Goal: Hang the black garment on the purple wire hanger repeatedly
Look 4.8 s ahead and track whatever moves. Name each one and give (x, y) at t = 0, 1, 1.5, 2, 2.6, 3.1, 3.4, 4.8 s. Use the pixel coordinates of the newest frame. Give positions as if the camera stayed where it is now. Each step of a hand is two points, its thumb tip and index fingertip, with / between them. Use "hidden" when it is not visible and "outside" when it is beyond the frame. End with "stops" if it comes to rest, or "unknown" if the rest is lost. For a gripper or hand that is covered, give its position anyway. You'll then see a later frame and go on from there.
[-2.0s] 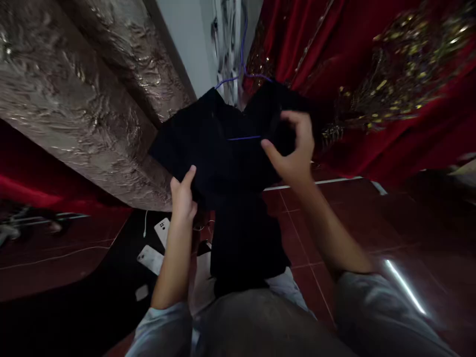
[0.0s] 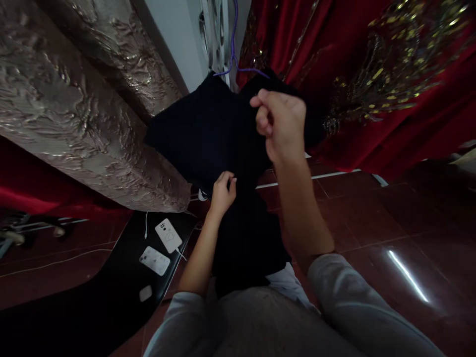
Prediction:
black garment: (239, 169) (246, 187) (243, 209) (243, 222) (236, 209) (239, 199) (243, 201) (246, 171)
right hand: (260, 79)/(248, 111) (222, 149)/(229, 160) (262, 174)/(262, 177) (246, 157)/(248, 167) (236, 130)/(231, 131) (259, 124)/(263, 136) (254, 133)/(254, 138) unknown

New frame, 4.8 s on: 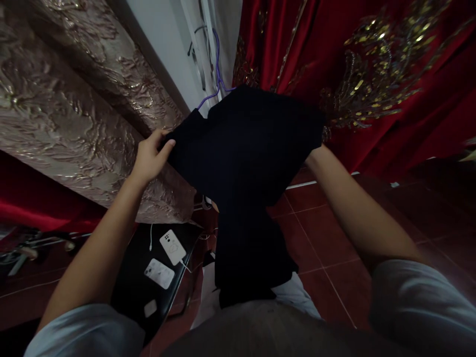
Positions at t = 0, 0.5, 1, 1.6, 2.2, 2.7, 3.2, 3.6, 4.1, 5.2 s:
black garment: (244, 180) (245, 175) (248, 168) (234, 236) (227, 213) (234, 178) (235, 182) (236, 177) (229, 180) (229, 184)
purple wire hanger: (222, 93) (216, 89) (222, 59) (174, 151) (179, 172) (196, 106) (208, 110) (200, 111) stops
left hand: (174, 141)/(173, 137) (156, 154)/(155, 154) (183, 137)/(171, 122) (186, 151)/(194, 152) (173, 170)/(168, 158) (208, 178)/(215, 155) (225, 188)/(217, 186) (225, 198)/(202, 184) (225, 205)/(216, 199) (214, 171)/(208, 157)

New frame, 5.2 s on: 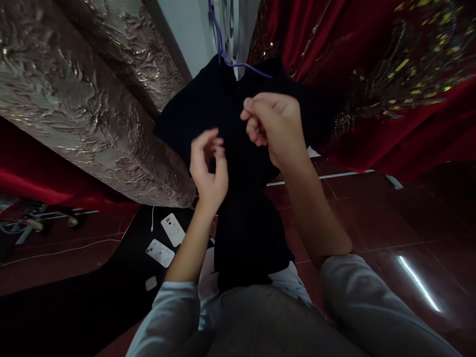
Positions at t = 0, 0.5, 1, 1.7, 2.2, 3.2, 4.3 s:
black garment: (242, 169) (242, 172) (248, 188) (244, 220) (246, 210) (241, 195) (250, 195)
purple wire hanger: (229, 69) (229, 69) (229, 69) (229, 69) (229, 69) (229, 69) (241, 81)
left hand: (226, 154)/(222, 138) (241, 117)/(237, 115) (199, 151)/(197, 159) (247, 144)/(250, 142) (240, 171)/(240, 169) (168, 139)/(167, 145) (167, 143)/(164, 149)
right hand: (243, 96)/(246, 119) (239, 130)/(248, 145) (225, 160)/(234, 170) (235, 171)/(249, 163) (256, 141)/(258, 144) (258, 122)/(262, 131) (268, 124)/(273, 127)

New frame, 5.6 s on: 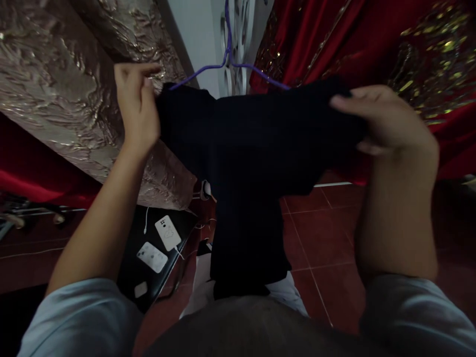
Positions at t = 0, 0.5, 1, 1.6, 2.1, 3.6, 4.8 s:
black garment: (245, 174) (252, 173) (255, 163) (236, 235) (236, 200) (236, 172) (245, 173)
purple wire hanger: (229, 71) (232, 72) (205, 70) (211, 186) (267, 117) (259, 75) (259, 75)
left hand: (163, 83)/(170, 78) (190, 101)/(191, 105) (182, 108)/(182, 111) (251, 152)/(245, 165) unknown

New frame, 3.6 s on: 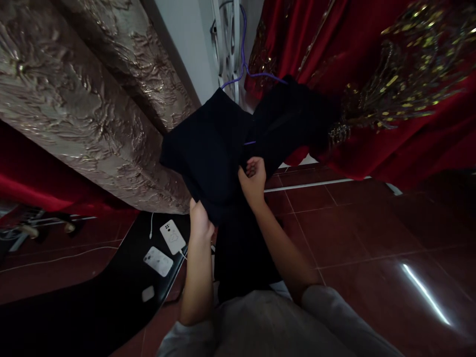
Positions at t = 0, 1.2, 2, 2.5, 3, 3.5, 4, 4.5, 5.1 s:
black garment: (234, 174) (242, 174) (241, 171) (244, 178) (252, 191) (254, 203) (249, 229) (247, 212) (245, 204)
right hand: (239, 166)/(247, 165) (253, 188)/(252, 204) (267, 72)/(251, 112) (245, 104)/(244, 129) (226, 162)/(238, 173) (262, 179)/(257, 189) (232, 181)/(237, 172) (248, 131)/(243, 129) (277, 130)/(290, 140)

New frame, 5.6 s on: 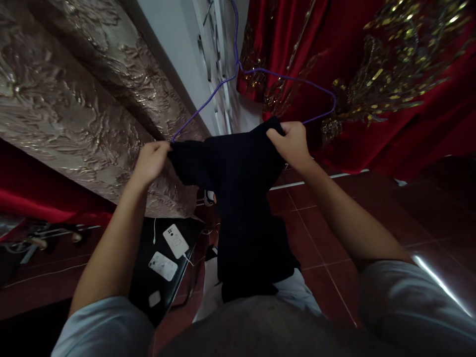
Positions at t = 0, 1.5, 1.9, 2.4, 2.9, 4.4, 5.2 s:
black garment: (244, 203) (248, 171) (251, 155) (230, 217) (239, 173) (232, 177) (237, 174)
purple wire hanger: (245, 89) (230, 71) (231, 11) (186, 175) (195, 89) (221, 102) (221, 102)
left hand: (169, 146)/(171, 154) (182, 115)/(183, 114) (195, 109)/(206, 95) (173, 199)/(185, 193) (177, 148)/(170, 129) (229, 201)/(226, 194) (240, 182)/(230, 171)
right hand: (271, 131)/(285, 140) (339, 85)/(328, 99) (305, 146)/(304, 125) (246, 167)/(242, 147) (275, 58)/(270, 86) (233, 196)/(235, 209) (219, 91)/(219, 124)

